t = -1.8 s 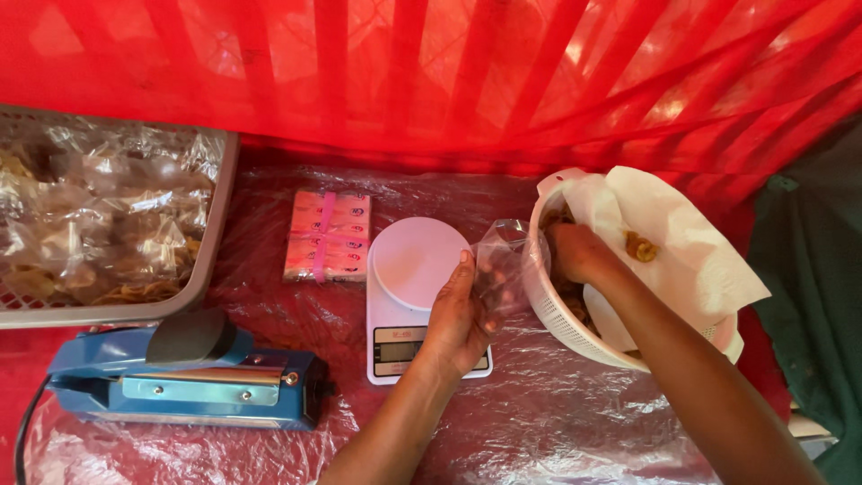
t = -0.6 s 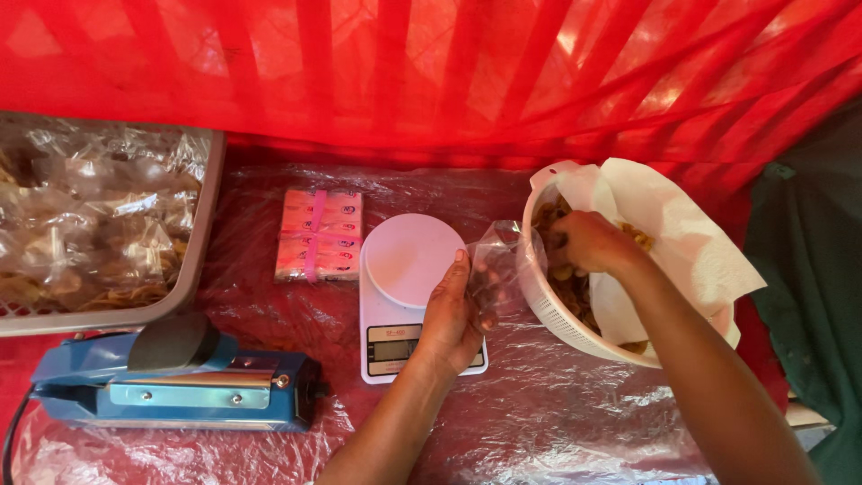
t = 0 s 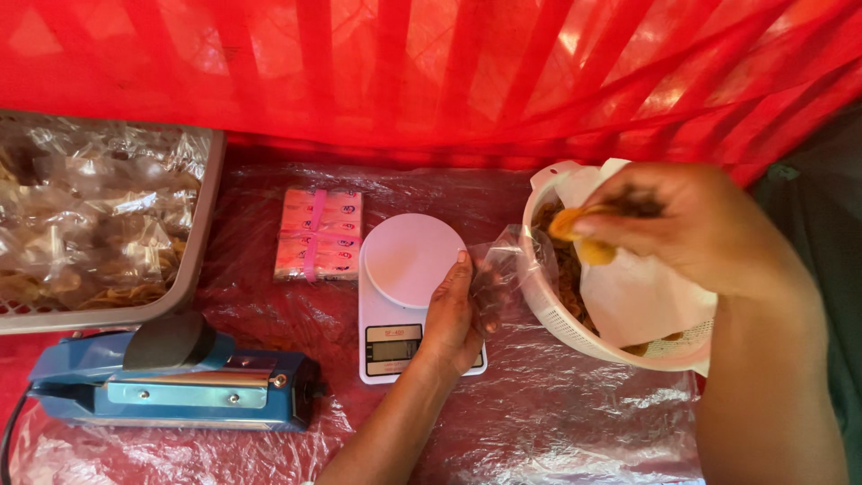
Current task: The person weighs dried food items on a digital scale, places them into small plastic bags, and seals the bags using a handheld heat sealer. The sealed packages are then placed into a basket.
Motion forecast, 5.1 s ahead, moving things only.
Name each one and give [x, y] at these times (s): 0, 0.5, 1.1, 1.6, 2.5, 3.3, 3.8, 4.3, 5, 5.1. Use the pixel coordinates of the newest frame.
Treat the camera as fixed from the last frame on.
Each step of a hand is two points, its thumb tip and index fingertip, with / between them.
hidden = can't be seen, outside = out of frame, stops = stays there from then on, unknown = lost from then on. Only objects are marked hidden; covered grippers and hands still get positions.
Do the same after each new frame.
handful of dried yellow chips: [585, 232] [490, 294] [479, 293] [475, 294] [478, 296] [478, 298] hidden hidden hidden hidden
handful of dried yellow chips: hidden hidden hidden hidden hidden [543, 253] [481, 287] [493, 285] [483, 284] [484, 285]
left hand: [461, 256]/[484, 270] [460, 254]/[491, 262] [449, 254]/[488, 255] [447, 253]/[479, 256] [455, 254]/[482, 261] [457, 258]/[488, 267] [454, 256]/[483, 270] [470, 256]/[504, 255] [456, 258]/[482, 262] [459, 257]/[483, 266]
right hand: [586, 225]/[585, 219] [510, 260]/[512, 237] [527, 226]/[524, 213] [555, 235]/[556, 224] [553, 241]/[551, 232] [544, 280]/[546, 251] [518, 283]/[497, 241] [534, 266]/[514, 238] [571, 274]/[557, 239] [570, 283]/[556, 252]

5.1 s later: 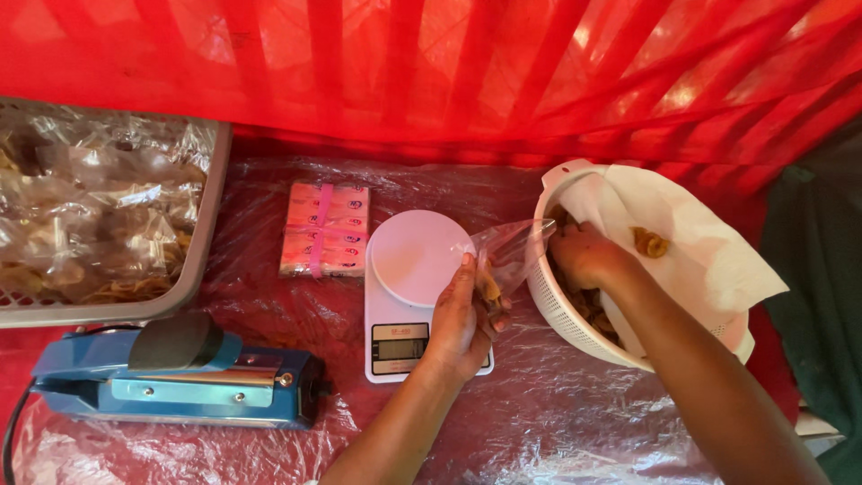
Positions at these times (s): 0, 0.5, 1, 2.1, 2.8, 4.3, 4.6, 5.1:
handful of dried yellow chips: [490, 286] [494, 287] [494, 288] [507, 295] [501, 290] hidden hidden hidden
handful of dried yellow chips: hidden hidden hidden [606, 205] [558, 249] [511, 274] [502, 272] [500, 267]
left hand: [465, 256]/[489, 266] [468, 260]/[490, 274] [470, 259]/[494, 274] [479, 262]/[504, 294] [478, 259]/[516, 271] [485, 265]/[501, 258] [475, 257]/[499, 251] [486, 266]/[497, 242]
right hand: [574, 283]/[560, 252] [559, 303]/[552, 287] [554, 294]/[561, 296] [615, 213]/[599, 196] [554, 275]/[550, 246] [590, 238]/[579, 205] [556, 293]/[543, 255] [557, 298]/[550, 275]

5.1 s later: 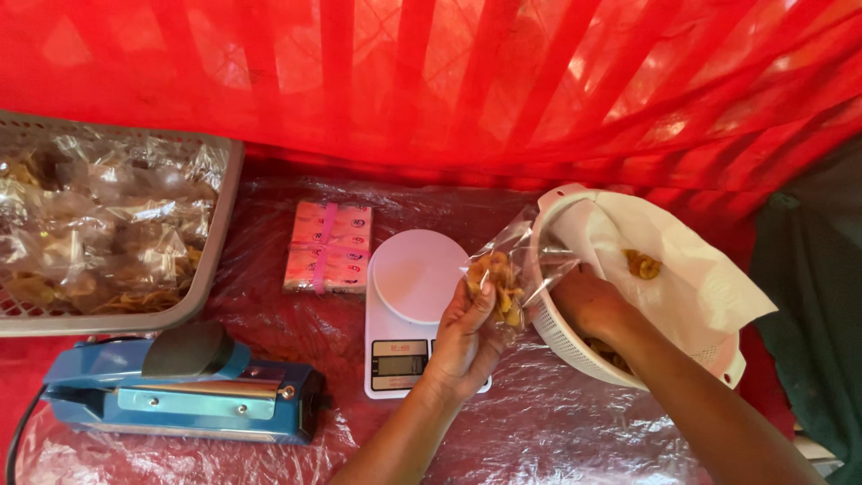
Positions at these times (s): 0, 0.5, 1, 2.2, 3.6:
handful of dried yellow chips: hidden hidden hidden [567, 262] [529, 286]
left hand: [488, 284]/[499, 261] [471, 273]/[501, 265] [464, 272]/[496, 268] [471, 275]/[500, 267] [454, 269]/[506, 253]
right hand: [557, 316]/[551, 293] [564, 320]/[554, 303] [581, 307]/[574, 296] [562, 280]/[554, 267] [545, 268]/[540, 258]

